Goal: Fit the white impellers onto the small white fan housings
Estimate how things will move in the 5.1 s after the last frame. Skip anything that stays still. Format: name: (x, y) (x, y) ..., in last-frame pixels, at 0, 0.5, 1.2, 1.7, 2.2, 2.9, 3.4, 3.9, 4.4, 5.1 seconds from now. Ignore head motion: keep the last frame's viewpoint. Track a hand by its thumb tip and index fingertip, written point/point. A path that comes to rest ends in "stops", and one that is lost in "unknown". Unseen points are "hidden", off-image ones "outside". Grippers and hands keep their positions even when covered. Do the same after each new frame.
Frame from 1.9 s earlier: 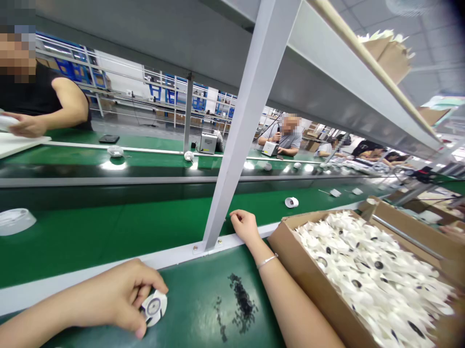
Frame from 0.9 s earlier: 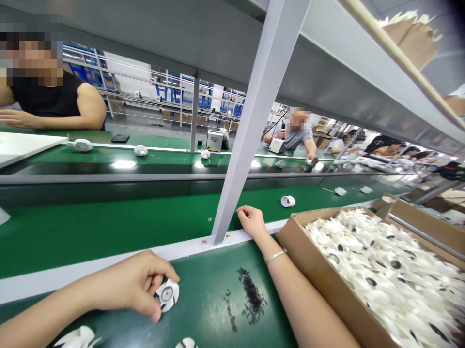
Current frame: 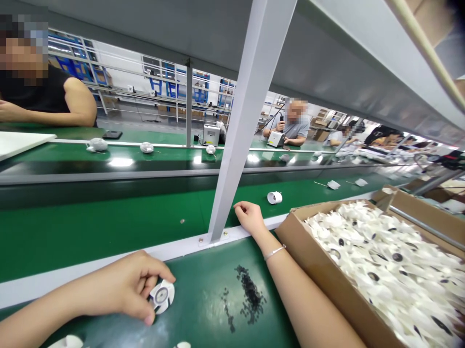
white fan housing with wire: (275, 197) (265, 199) (244, 200) hidden hidden (244, 211) (137, 315) (156, 308) (169, 300) (170, 231)
left hand: (149, 332)/(171, 289) (148, 334)/(172, 289) (147, 337)/(172, 290) (148, 336)/(171, 291) (147, 336)/(172, 289) (145, 340)/(173, 289) (124, 343)/(174, 262) (143, 324)/(174, 265) (157, 315)/(173, 272) outside
right hand: (235, 207)/(234, 210) (255, 199)/(273, 193) (244, 206)/(245, 195) (235, 215)/(228, 204) (239, 211)/(238, 194) (262, 192)/(265, 195) (157, 284)/(148, 285) (163, 271)/(160, 268) (167, 272)/(169, 274) (193, 263)/(199, 224)

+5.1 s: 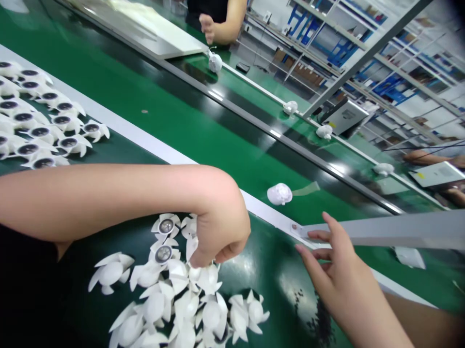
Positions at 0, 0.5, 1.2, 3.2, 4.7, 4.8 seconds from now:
white impeller: hidden (238, 241) (260, 249) (261, 246) hidden hidden
white impeller: hidden (227, 241) (247, 239) (247, 239) (234, 234) (236, 236)
left hand: (192, 261)/(221, 264) (261, 246)/(247, 241) (240, 256)/(271, 244) (255, 269)/(266, 244) (224, 244)/(246, 242) (226, 244)/(246, 244)
right hand: (297, 244)/(318, 213) (310, 286)/(318, 308) (286, 266)/(285, 272) (350, 218)/(366, 216) (300, 245)/(304, 221) (306, 263)/(304, 253)

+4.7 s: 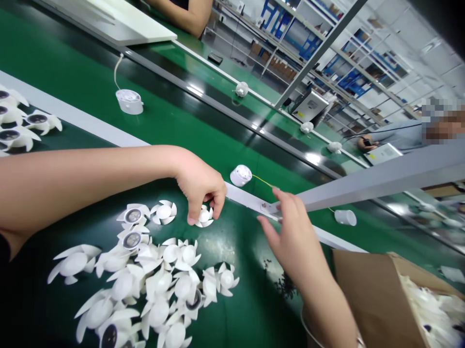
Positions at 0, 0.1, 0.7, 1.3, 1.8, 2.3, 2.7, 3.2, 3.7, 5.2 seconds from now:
white fan housing with wire: (345, 217) (345, 217) (345, 217) (345, 217) (345, 217) (345, 217) (345, 217) (345, 217) (345, 217) (241, 210)
white impeller: (204, 216) (206, 217) (227, 206) (227, 218) (233, 213) (234, 209) (235, 210) (234, 213) (233, 212) (231, 217)
left hand: (192, 224)/(216, 221) (195, 224)/(215, 223) (225, 217)/(229, 211) (224, 227)/(236, 229) (229, 232)/(240, 226) (227, 225)/(242, 215) (232, 219)/(244, 209) (228, 222)/(245, 202) (227, 221)/(241, 203) (234, 211)/(248, 196)
right hand: (265, 219)/(268, 198) (272, 234)/(270, 227) (285, 261)/(279, 270) (284, 259)/(277, 265) (286, 251)/(280, 259) (278, 260)/(271, 262) (257, 222)/(256, 224) (239, 214)/(237, 217) (240, 214)/(236, 212) (239, 225)/(246, 216)

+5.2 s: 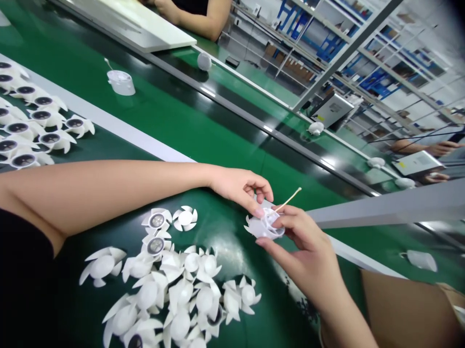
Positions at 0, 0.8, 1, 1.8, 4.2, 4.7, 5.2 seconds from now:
white fan housing with wire: (267, 221) (260, 211) (261, 182) stops
white impeller: (185, 218) (185, 218) (186, 220) hidden (256, 225) (260, 225) (258, 218)
left hand: (258, 221)/(270, 205) (190, 230)/(217, 208) (177, 221)/(209, 207) (231, 206)/(234, 203) (252, 237)/(257, 232) (257, 236)/(254, 234) (253, 239)/(283, 197)
right hand: (263, 236)/(270, 227) (278, 228)/(270, 215) (292, 240)/(288, 234) (306, 275)/(305, 287) (345, 221)/(361, 220) (331, 210)/(340, 206) unknown

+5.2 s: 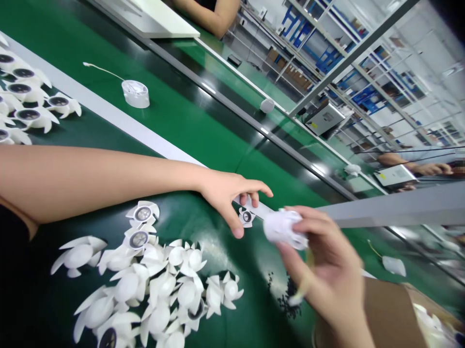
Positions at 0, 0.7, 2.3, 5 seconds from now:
white fan housing with wire: hidden (247, 215) (122, 68) (122, 68)
white impeller: (143, 214) (143, 214) (231, 223) (239, 224)
left hand: (240, 236)/(273, 198) (255, 212)/(250, 200) (228, 243)/(235, 221) (248, 210)/(259, 196)

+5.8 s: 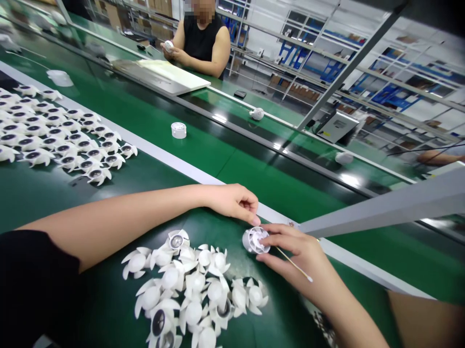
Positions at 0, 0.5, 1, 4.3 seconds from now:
white fan housing with wire: (256, 240) (264, 187) stops
white impeller: (219, 263) (226, 258) (232, 246) (251, 252)
left hand: (258, 227)/(252, 220) (219, 273)/(238, 259) (251, 238)/(243, 236) (246, 262)/(255, 244)
right hand: (260, 251)/(256, 243) (309, 277)/(310, 292) (303, 282)/(300, 290) unknown

